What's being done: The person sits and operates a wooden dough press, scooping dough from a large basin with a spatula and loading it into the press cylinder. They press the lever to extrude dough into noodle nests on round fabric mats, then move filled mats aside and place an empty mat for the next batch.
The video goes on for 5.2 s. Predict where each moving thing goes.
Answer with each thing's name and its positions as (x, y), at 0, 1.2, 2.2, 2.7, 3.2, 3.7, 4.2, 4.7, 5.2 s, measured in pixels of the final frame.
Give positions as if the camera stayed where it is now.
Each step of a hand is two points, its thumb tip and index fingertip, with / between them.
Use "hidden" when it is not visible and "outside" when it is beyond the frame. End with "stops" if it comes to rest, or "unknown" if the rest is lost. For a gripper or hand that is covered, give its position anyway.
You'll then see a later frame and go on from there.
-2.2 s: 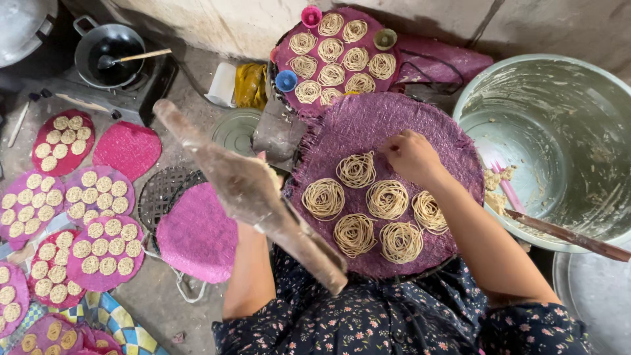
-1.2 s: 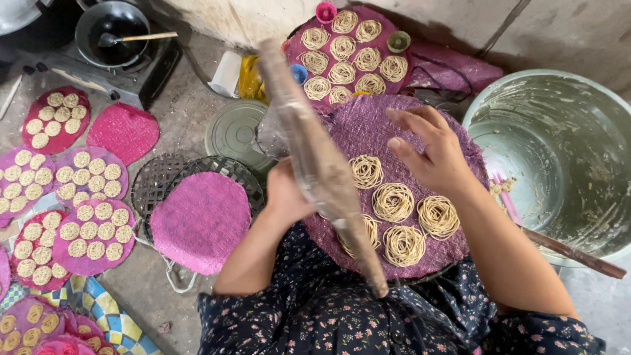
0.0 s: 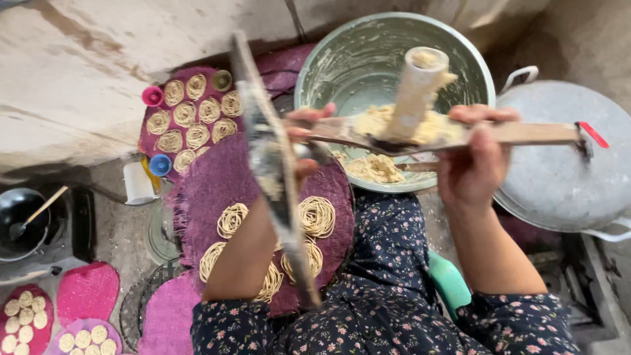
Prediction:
wooden press half with metal cylinder: (271, 168) (230, 171) (239, 182) (145, 186) (157, 185) (330, 150) (352, 125) (355, 114) (352, 114)
wooden press half with white plunger: (414, 128) (354, 150) (346, 193) (300, 161) (307, 181) (372, 199) (395, 162) (397, 142) (391, 144)
long brown wooden spatula: (419, 167) (425, 171) (466, 132) (413, 149) (415, 157) (486, 85) (436, 38) (469, 17) (420, 24)
left hand: (311, 170)/(309, 142) (280, 163)/(261, 137) (290, 187)/(276, 157) (198, 176)/(187, 150) (209, 189)/(200, 157) (342, 167)/(339, 146) (355, 135)/(347, 126) (353, 118)/(346, 113) (351, 119)/(337, 108)
right hand: (483, 133)/(497, 112) (399, 172)/(403, 171) (443, 141)/(453, 135) (394, 159)/(402, 155) (395, 168)/(400, 162) (490, 109)/(485, 94) (401, 99)/(382, 89) (455, 21)/(457, 5) (376, 77)/(364, 72)

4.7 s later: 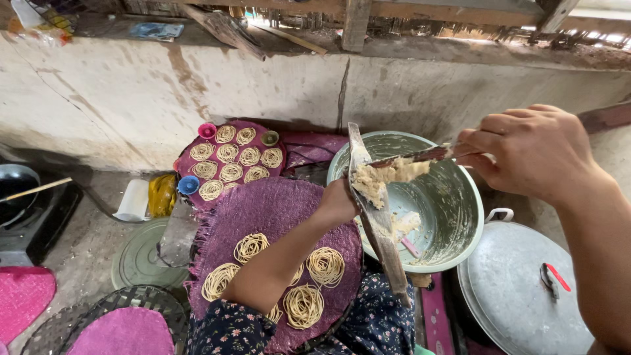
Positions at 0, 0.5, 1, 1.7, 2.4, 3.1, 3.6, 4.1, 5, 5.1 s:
wooden press half with metal cylinder: (369, 197) (365, 198) (364, 199) (364, 193) (367, 199) (364, 189) (348, 182) (331, 184) (204, 207) (222, 222)
wooden press half with white plunger: (398, 231) (391, 233) (391, 230) (393, 225) (396, 227) (391, 227) (382, 244) (371, 244) (317, 264) (320, 265)
long brown wooden spatula: (483, 145) (448, 141) (486, 142) (486, 150) (482, 151) (419, 193) (422, 218) (424, 225) (427, 253) (427, 253)
left hand: (367, 199)/(362, 194) (363, 201)/(353, 190) (363, 198)/(357, 192) (361, 197)/(357, 191) (369, 202)/(360, 190) (363, 188)/(359, 186) (353, 187)/(354, 184) (345, 174)/(348, 179) (226, 214)/(229, 168) (230, 243)/(227, 173)
right hand: (468, 149)/(470, 140) (406, 168)/(396, 163) (446, 164)/(447, 153) (455, 165)/(464, 148) (433, 176)/(454, 179) (417, 196)/(425, 185) (415, 218)/(422, 206) (424, 228)/(426, 215) (370, 247)/(306, 281) (367, 253)/(310, 275)

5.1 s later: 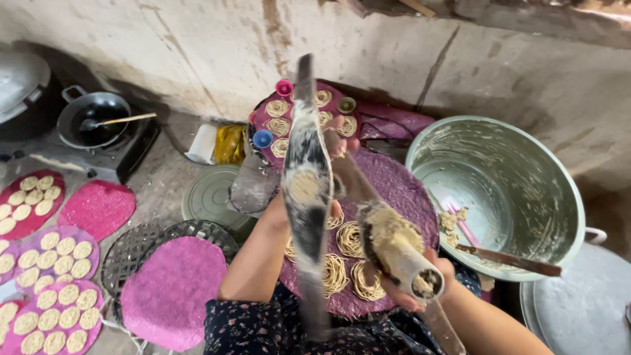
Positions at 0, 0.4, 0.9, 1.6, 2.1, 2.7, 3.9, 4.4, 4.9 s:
wooden press half with metal cylinder: (307, 184) (330, 199) (366, 185) (381, 190) (360, 187) (381, 210) (352, 185) (342, 170) (327, 169)
wooden press half with white plunger: (394, 247) (411, 189) (386, 173) (412, 166) (383, 169) (410, 196) (387, 171) (359, 153) (358, 164)
left hand: (311, 207)/(319, 137) (341, 217)/(350, 176) (369, 205)/(363, 190) (295, 96)/(333, 70) (261, 105)/(293, 90) (288, 126)/(342, 114) (248, 76)/(307, 67) (247, 85)/(276, 63) (233, 91)/(267, 65)
right hand: (443, 245)/(377, 253) (395, 233)/(426, 153) (388, 236)/(402, 166) (474, 201)/(423, 199) (444, 202)/(426, 198) (475, 251)/(445, 241) (446, 226)/(410, 209) (407, 185)/(400, 186) (419, 201)/(415, 197)

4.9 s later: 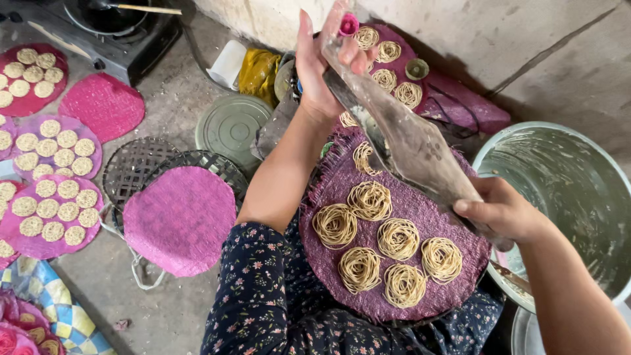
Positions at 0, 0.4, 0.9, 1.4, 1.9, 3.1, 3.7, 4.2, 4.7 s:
wooden press half with metal cylinder: (378, 143) (366, 122) (376, 153) (377, 145) (407, 170) (420, 165) (404, 181) (413, 173) (463, 171)
wooden press half with white plunger: (416, 148) (411, 137) (416, 164) (411, 154) (441, 170) (457, 177) (437, 198) (441, 186) (491, 175)
left hand: (297, 16)/outside outside (337, 55)/(385, 61) (377, 158)/(374, 158) (349, 30)/(410, 30) (374, 43)/(418, 28) (369, 88)/(417, 102) (403, 183)/(408, 173) (457, 190)/(475, 150)
right hand: (465, 205)/(455, 195) (450, 197)/(449, 170) (452, 224)/(447, 200) (442, 215)/(443, 185) (483, 232)/(455, 222) (497, 232)/(498, 209) (474, 251)/(467, 239) (473, 241)/(470, 228) (501, 240)/(481, 233)

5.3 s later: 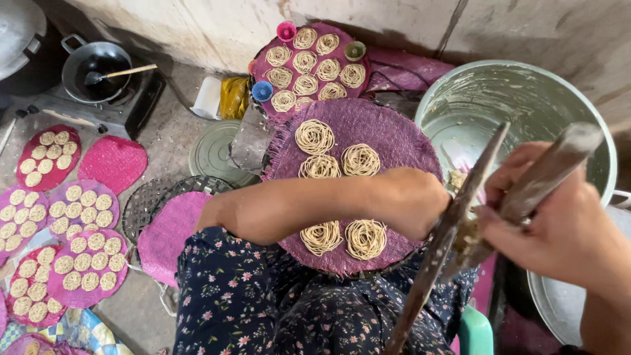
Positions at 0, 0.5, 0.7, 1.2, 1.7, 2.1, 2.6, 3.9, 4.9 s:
wooden press half with metal cylinder: (449, 229) (396, 155) (360, 110) (349, 122) (330, 123) (310, 124) (315, 116) (316, 111) (444, 185)
wooden press half with white plunger: (518, 202) (580, 205) (510, 160) (426, 160) (424, 160) (415, 160) (429, 158) (427, 160) (451, 226)
long brown wooden spatula: (537, 228) (537, 228) (537, 228) (510, 231) (487, 233) (478, 233) (532, 239) (510, 222) outside
left hand: (425, 227)/(425, 213) (406, 172)/(432, 141) (402, 120)/(414, 92) (385, 147)/(391, 117) (377, 147)/(378, 120) (359, 149)/(365, 116) (367, 145)/(370, 111) (367, 140)/(372, 108) (450, 183)/(447, 163)
right hand: (485, 219)/(496, 211) outside (526, 207)/(559, 191) (492, 230)/(494, 233) (455, 228)/(463, 234) (445, 225)/(450, 230) (492, 237)/(494, 239) (472, 219)/(476, 216) outside/(625, 152)

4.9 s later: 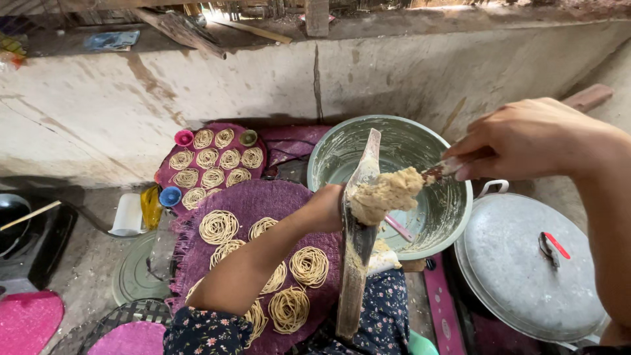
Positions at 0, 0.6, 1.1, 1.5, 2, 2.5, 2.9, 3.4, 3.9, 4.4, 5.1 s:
wooden press half with metal cylinder: (360, 225) (347, 203) (364, 208) (365, 211) (362, 216) (353, 208) (352, 206) (362, 213) (352, 192) (362, 205) (362, 199)
wooden press half with white plunger: (380, 260) (373, 264) (387, 260) (387, 255) (382, 266) (378, 249) (376, 247) (385, 252) (379, 241) (376, 256) (388, 235)
long brown wooden spatula: (498, 143) (466, 140) (437, 162) (477, 139) (444, 170) (476, 153) (457, 152) (460, 151) (480, 160) (438, 156) (398, 194)
left hand: (363, 222)/(356, 206) (356, 200)/(358, 187) (369, 208)/(362, 203) (364, 206)/(357, 195) (360, 213)/(355, 209) (352, 203)/(345, 194) (352, 200)/(343, 195) (359, 212)/(348, 192) (349, 185)/(344, 184) (360, 205)/(350, 196) (359, 192)/(355, 181)
right hand: (464, 179)/(454, 160) (471, 153)/(470, 133) (396, 194)/(386, 184) (443, 150)/(455, 138) (398, 191)/(397, 185) (432, 168)/(444, 158) (403, 177)/(411, 163) (403, 179)/(406, 168) (458, 171)/(471, 156) (386, 185)/(395, 182) (407, 203)/(409, 206)

